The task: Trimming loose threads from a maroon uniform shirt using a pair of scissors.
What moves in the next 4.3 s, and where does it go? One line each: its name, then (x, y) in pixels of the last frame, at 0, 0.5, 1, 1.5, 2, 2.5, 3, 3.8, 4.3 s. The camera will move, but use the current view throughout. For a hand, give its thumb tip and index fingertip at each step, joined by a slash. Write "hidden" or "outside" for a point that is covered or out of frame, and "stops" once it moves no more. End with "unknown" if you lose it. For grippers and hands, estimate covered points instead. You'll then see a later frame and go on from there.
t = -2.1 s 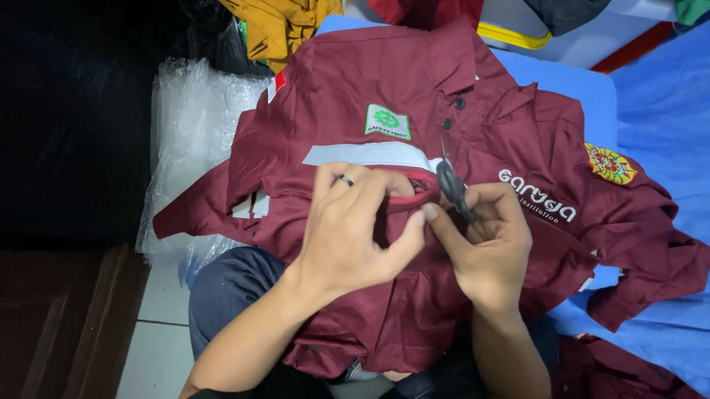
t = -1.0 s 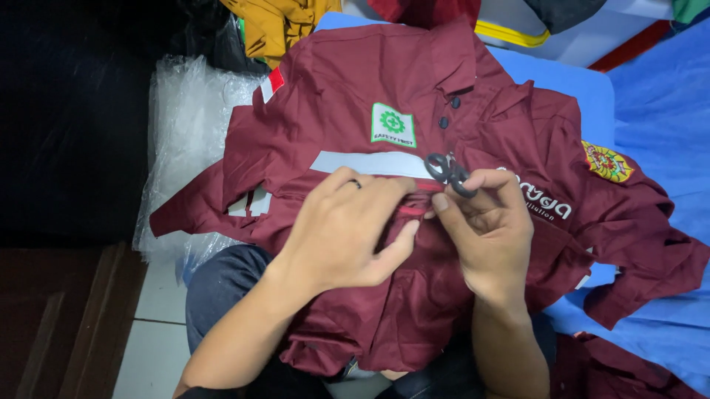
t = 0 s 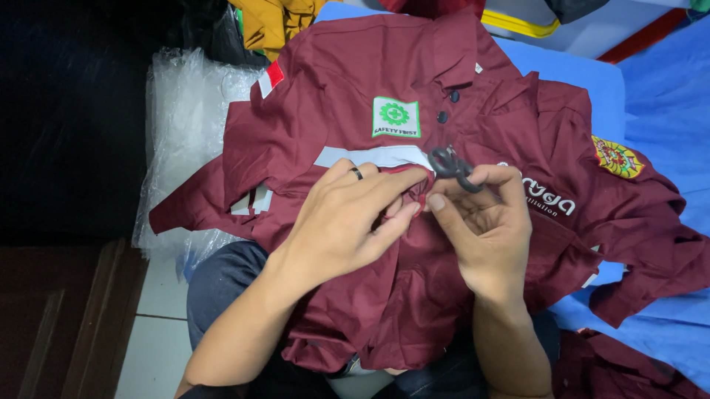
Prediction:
black-handled scissors: (450, 165) (461, 162) (452, 182) (478, 189) (503, 203) (491, 207) (468, 208) stops
left hand: (413, 203)/(428, 172) (415, 201)/(420, 194) (408, 199)/(401, 207) (398, 192)/(397, 199) (404, 192)/(400, 198) (407, 198)/(407, 198) (403, 193)/(402, 193) (398, 194)/(397, 198) (398, 194)/(397, 199)
right hand: (433, 202)/(469, 179) (439, 197)/(475, 190) (427, 208)/(453, 222) (458, 220)/(484, 232) (516, 224)/(538, 208) (523, 246)/(550, 223) (496, 242)/(546, 219) (511, 241)/(551, 215) (503, 240)/(538, 215)

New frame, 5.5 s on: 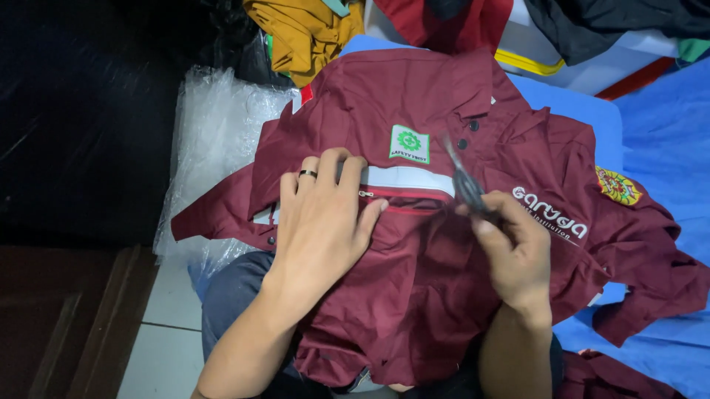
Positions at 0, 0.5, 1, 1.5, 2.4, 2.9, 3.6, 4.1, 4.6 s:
black-handled scissors: (463, 180) (467, 189) (450, 201) (453, 200) (413, 235) (478, 256) (562, 197) (534, 216) (545, 207)
left hand: (383, 200)/(360, 175) (397, 194)/(398, 197) (367, 206)/(377, 190) (352, 196)/(344, 204) (355, 236)/(363, 228) (368, 190)/(358, 210) (404, 206)/(403, 210) (412, 214)/(409, 224) (403, 211)/(412, 202)
right hand: (482, 220)/(464, 211) (445, 220)/(482, 213) (434, 205)/(469, 216) (443, 207)/(474, 217) (409, 245)/(453, 259) (457, 268)/(439, 242) (498, 220)/(493, 206) (414, 235)/(466, 217) (439, 227)/(485, 232)

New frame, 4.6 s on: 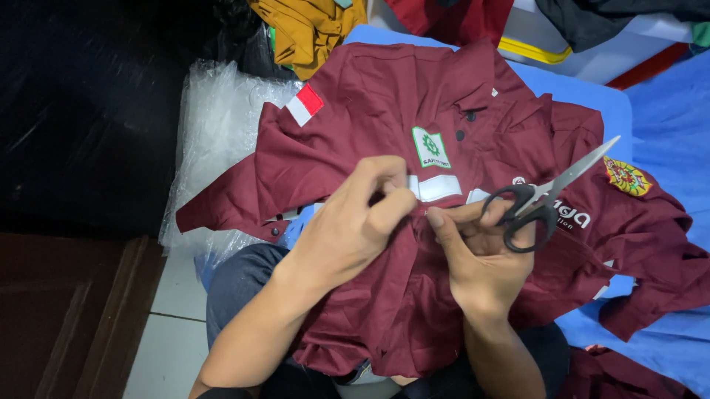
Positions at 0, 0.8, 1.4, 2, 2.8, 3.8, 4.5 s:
black-handled scissors: (544, 194) (479, 137) (410, 171) (450, 160) (440, 168) (439, 182) (414, 192)
maroon uniform shirt: (444, 206) (421, 204) (422, 206) (432, 209) (437, 183) (444, 171) (447, 184)
left hand: (397, 198)/(406, 188) (315, 155)/(305, 167) (346, 184)/(339, 175) (381, 198)/(373, 183) (379, 178)/(370, 172) (394, 187)/(386, 161) (392, 191)/(388, 179)
right hand: (436, 216)/(483, 220) (425, 178)/(442, 191) (404, 190)/(391, 179) (437, 177)/(416, 195) (427, 163)/(430, 199) (430, 171)/(427, 207) (409, 181)/(433, 239)

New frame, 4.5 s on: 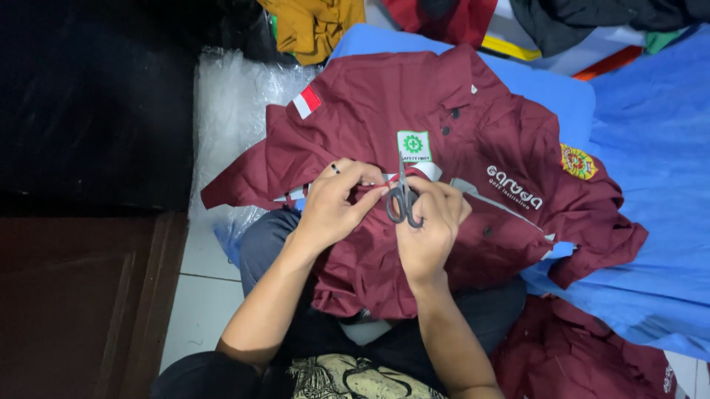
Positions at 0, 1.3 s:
black-handled scissors: (403, 192) (476, 220)
maroon uniform shirt: (427, 186) (426, 224)
left hand: (386, 190)/(383, 182) (304, 263)/(293, 275)
right hand: (399, 183)/(416, 227) (467, 218)/(482, 245)

